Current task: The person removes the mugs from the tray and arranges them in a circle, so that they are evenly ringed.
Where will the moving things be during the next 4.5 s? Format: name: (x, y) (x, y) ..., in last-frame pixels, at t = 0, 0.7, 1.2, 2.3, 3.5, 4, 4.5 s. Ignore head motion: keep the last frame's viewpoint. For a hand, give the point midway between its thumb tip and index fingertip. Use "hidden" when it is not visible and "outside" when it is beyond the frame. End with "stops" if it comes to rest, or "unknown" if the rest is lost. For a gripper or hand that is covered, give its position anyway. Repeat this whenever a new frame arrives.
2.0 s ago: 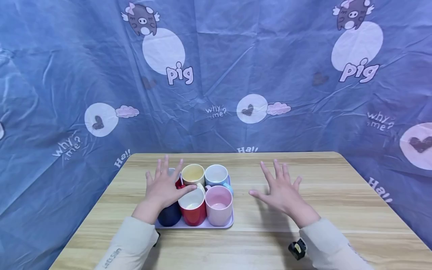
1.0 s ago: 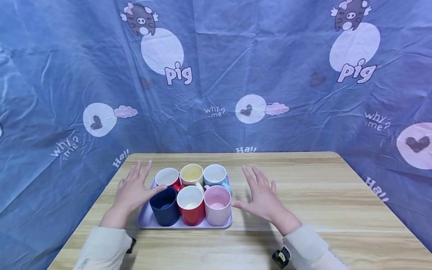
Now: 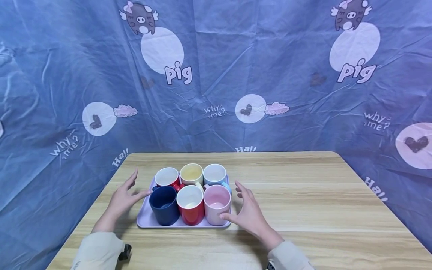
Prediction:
pink mug: (217, 205) (217, 205) (217, 205) (218, 205) (252, 167) (266, 166) (279, 165)
left hand: (144, 182) (143, 194) (145, 203) (146, 206) stops
right hand: (232, 200) (226, 205) (225, 205) (224, 205) (260, 168) (274, 166) (287, 165)

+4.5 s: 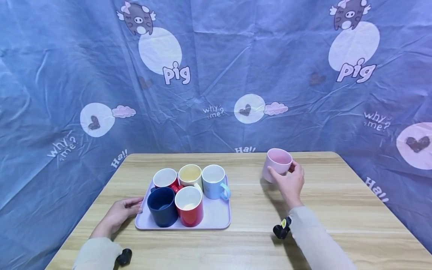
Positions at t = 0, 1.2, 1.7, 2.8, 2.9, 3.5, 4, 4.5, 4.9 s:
right hand: (286, 165) (286, 167) (284, 168) (286, 169) (285, 170) (259, 180) (232, 187) (209, 199) (198, 204)

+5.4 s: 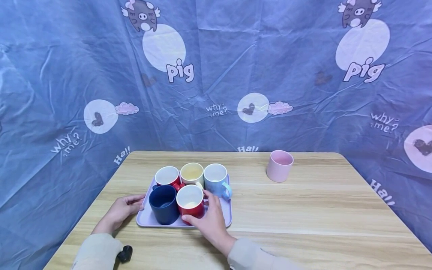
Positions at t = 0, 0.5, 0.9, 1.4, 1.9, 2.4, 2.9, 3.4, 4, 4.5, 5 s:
red mug with white inside: (190, 204) (190, 204) (190, 204) (192, 198) (195, 181) (214, 161) (243, 155) (271, 154) (301, 154) (314, 156) (313, 164)
right hand: (196, 205) (195, 204) (195, 204) (196, 196) (199, 180) (219, 159) (250, 153) (280, 151) (312, 150) (326, 153) (325, 162)

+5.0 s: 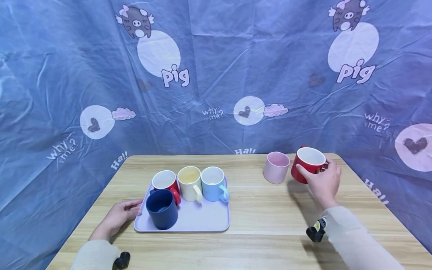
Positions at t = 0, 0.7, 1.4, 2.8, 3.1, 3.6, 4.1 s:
red mug with white inside: (308, 165) (305, 172) (302, 175) stops
right hand: (319, 162) (316, 170) (311, 172) (309, 172) (312, 172) (312, 167) (282, 161)

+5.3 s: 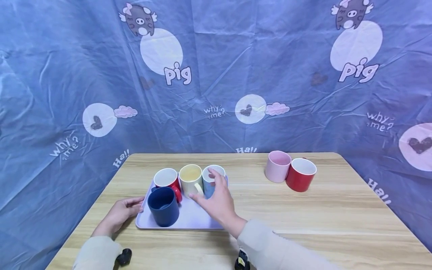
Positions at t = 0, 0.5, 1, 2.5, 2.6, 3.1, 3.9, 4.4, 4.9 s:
dark blue mug: (163, 207) (163, 207) (163, 207) (162, 205) (162, 203) (160, 188) (196, 151) (224, 147) (241, 155)
right hand: (203, 182) (183, 197) (171, 203) (164, 203) (164, 202) (162, 186) (200, 147) (229, 143) (247, 151)

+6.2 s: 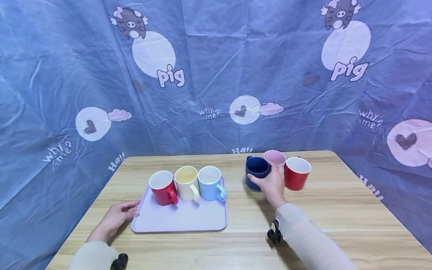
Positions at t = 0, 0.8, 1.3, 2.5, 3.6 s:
right hand: (263, 170) (263, 172) (264, 172) (267, 170) (226, 193)

